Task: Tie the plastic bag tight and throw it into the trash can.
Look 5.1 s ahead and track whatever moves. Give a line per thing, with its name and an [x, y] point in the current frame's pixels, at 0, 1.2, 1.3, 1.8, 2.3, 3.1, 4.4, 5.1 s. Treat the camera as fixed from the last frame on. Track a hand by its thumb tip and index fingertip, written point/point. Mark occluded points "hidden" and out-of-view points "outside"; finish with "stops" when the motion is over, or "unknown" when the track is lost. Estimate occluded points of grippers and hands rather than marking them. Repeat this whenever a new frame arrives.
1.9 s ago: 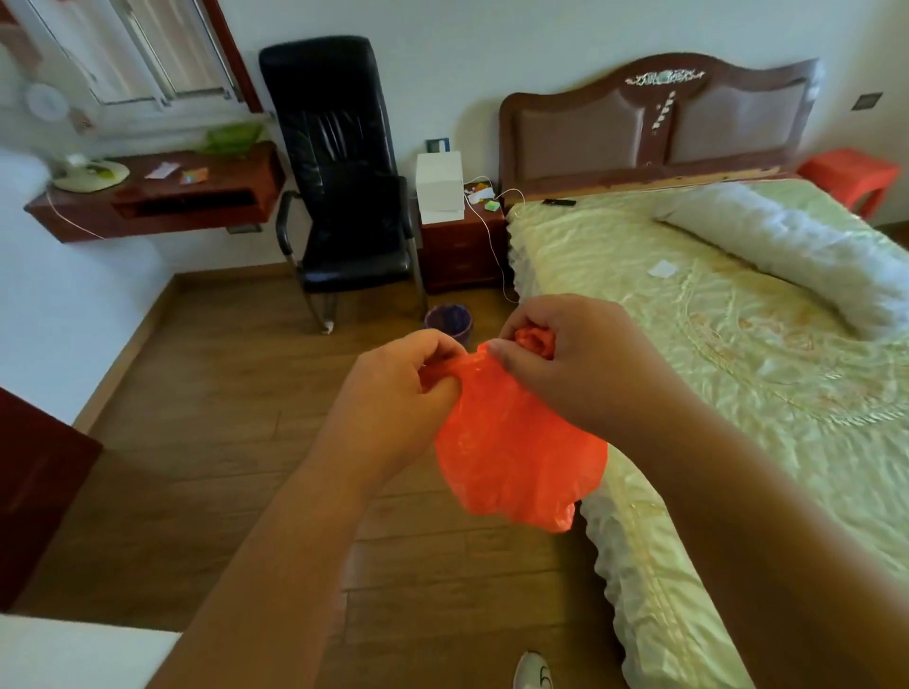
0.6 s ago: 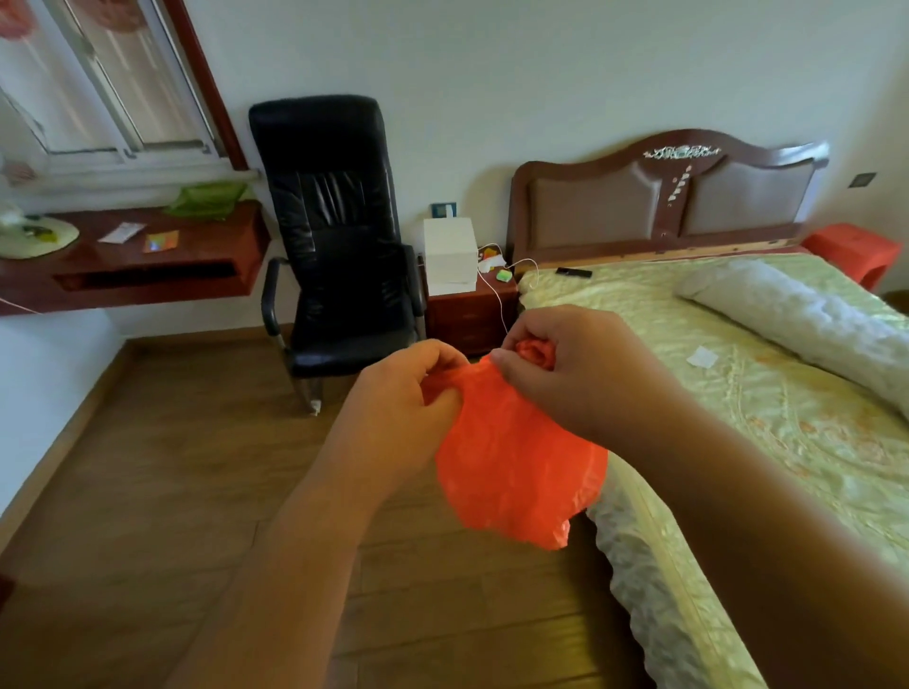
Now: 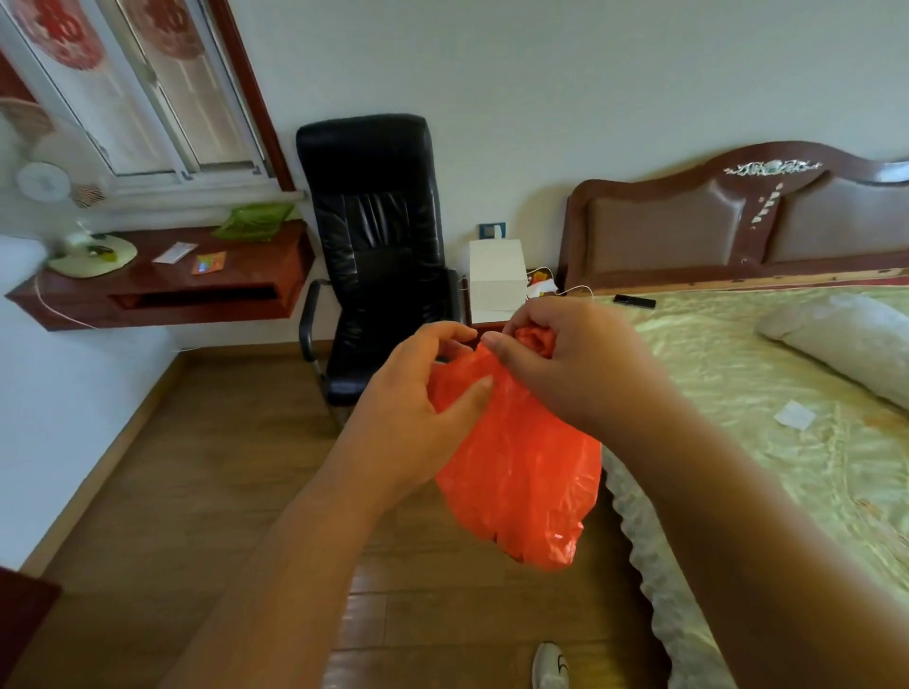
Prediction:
red plastic bag: [518, 462] [459, 220] [461, 217] [499, 214] [509, 233] [494, 346] [495, 416] [496, 443]
left hand: [493, 381]/[482, 330] [459, 214]/[464, 206] [462, 212]/[467, 205] [488, 209]/[493, 204] [495, 232]/[501, 229] [484, 348]/[490, 345] [502, 424]/[497, 423] [496, 456]/[487, 451]
right hand: [486, 335]/[503, 345] [462, 210]/[466, 205] [466, 210]/[470, 204] [495, 208]/[496, 203] [505, 231]/[505, 228] [500, 349]/[498, 341] [506, 424]/[505, 415] [496, 458]/[495, 455]

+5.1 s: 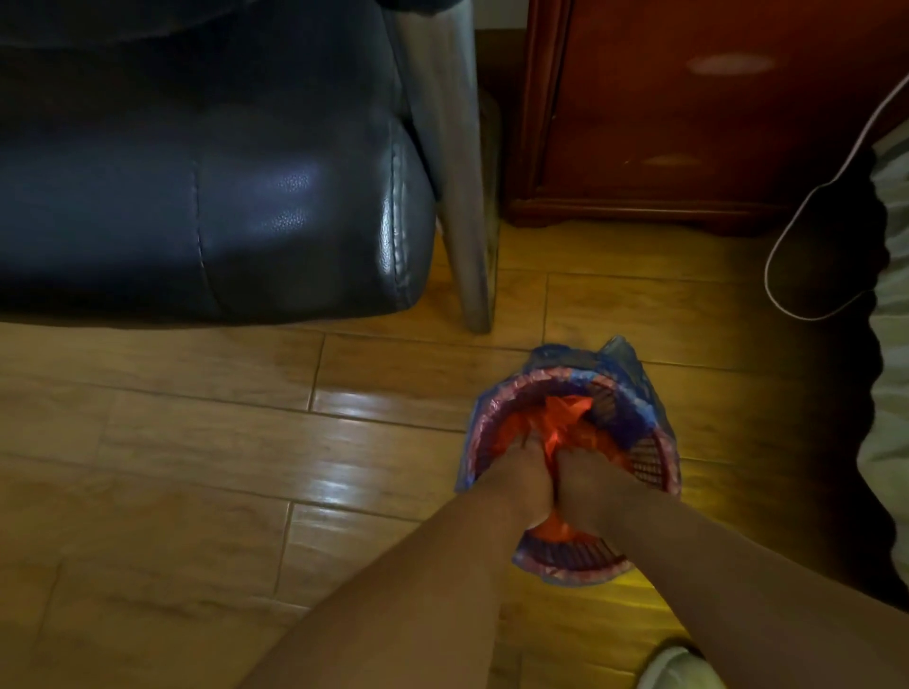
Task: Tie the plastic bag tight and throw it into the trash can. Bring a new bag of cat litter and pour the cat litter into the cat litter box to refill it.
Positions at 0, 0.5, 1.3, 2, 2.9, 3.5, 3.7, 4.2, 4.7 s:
red plastic bag: [557, 440] [684, 545] [684, 545] [684, 545] [684, 545] hidden hidden hidden hidden
left hand: [550, 484]/[524, 437] [604, 448]/[588, 409] unknown
right hand: [547, 487]/[545, 456] [664, 437]/[654, 433] unknown

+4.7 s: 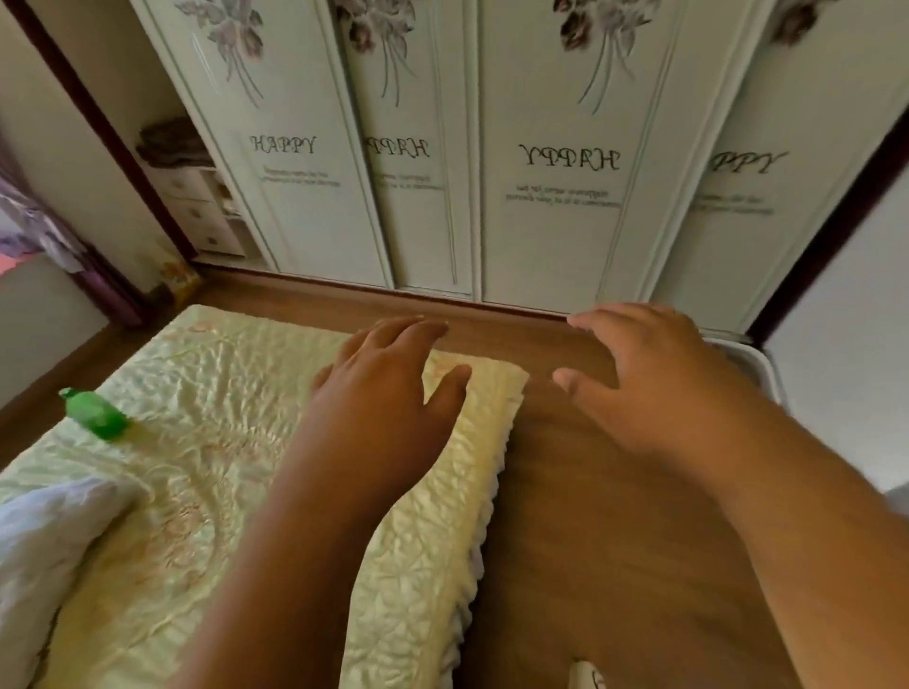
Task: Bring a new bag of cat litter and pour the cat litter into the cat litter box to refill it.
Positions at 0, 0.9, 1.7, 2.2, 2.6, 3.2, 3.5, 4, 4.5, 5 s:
left hand: [469, 361]/[449, 314] [749, 325]/[719, 282] [702, 205]/[687, 186] [672, 154]/[666, 143] [724, 114]/[714, 105] [650, 98]/[634, 92] [594, 91]/[578, 87] [515, 90]/[497, 87] [486, 82]/[466, 86] [467, 91]/[447, 97]
right hand: [553, 363]/[567, 302] [838, 355]/[854, 302] [766, 235]/[785, 208] [709, 161]/[721, 145] [752, 117]/[761, 101] [676, 104]/[672, 94] [614, 95]/[609, 86] [524, 93]/[514, 85] [490, 81]/[472, 76] [471, 87]/[453, 84]

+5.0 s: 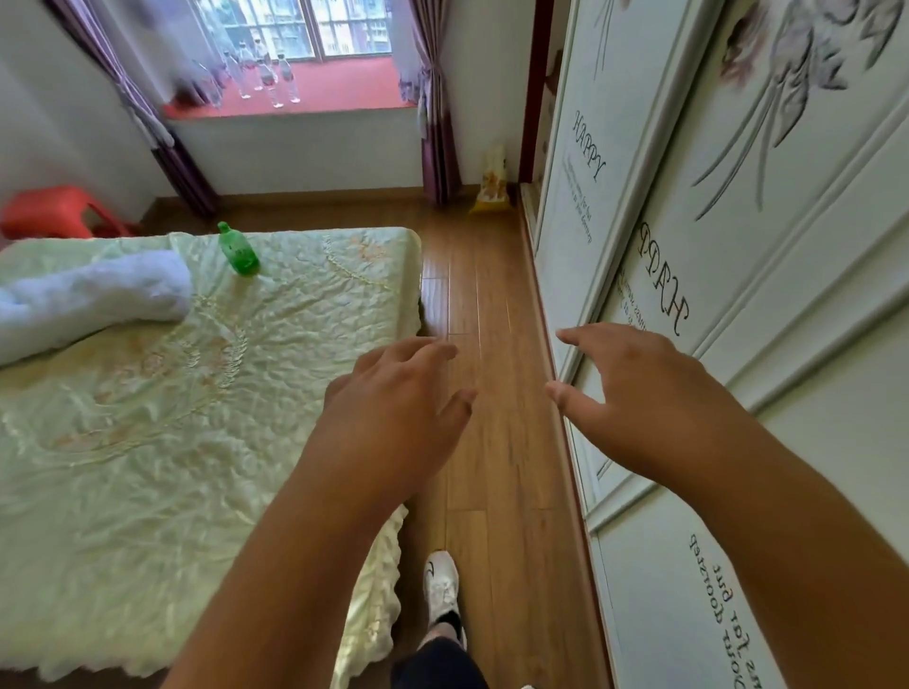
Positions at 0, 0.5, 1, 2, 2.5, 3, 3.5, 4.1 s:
left hand: [477, 380]/[460, 336] [420, 198]/[413, 175] [399, 133]/[393, 120] [453, 36]/[444, 33] outside outside outside outside
right hand: [546, 377]/[557, 318] [479, 203]/[496, 168] [438, 140]/[451, 113] [476, 43]/[481, 28] [454, 0]/outside outside outside outside

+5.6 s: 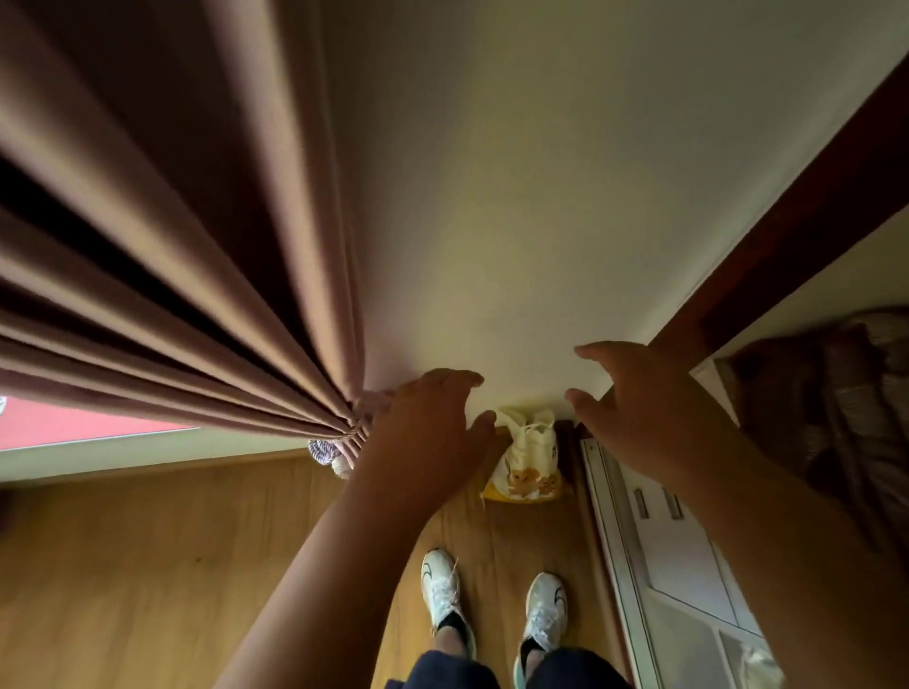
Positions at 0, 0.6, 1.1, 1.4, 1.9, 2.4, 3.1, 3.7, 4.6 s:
yellow and white cat litter bag: [525, 457] [525, 457] [532, 457] [531, 462] [526, 465] [549, 439] [572, 463] [520, 457] [535, 442]
left hand: [496, 410]/[483, 370] [504, 427]/[502, 415] [512, 458]/[517, 440] [506, 462]/[506, 441] [503, 462]/[507, 437] [521, 421]/[538, 376] [581, 276]/[562, 362] [648, 255]/[557, 484] [497, 155]/[367, 376]
right hand: [567, 388]/[574, 340] [529, 429]/[536, 396] [531, 445]/[528, 412] [535, 454]/[539, 454] [525, 469]/[537, 471] [559, 430]/[570, 438] [710, 369]/[808, 410] [628, 477]/[680, 303] [677, 363]/[653, 143]

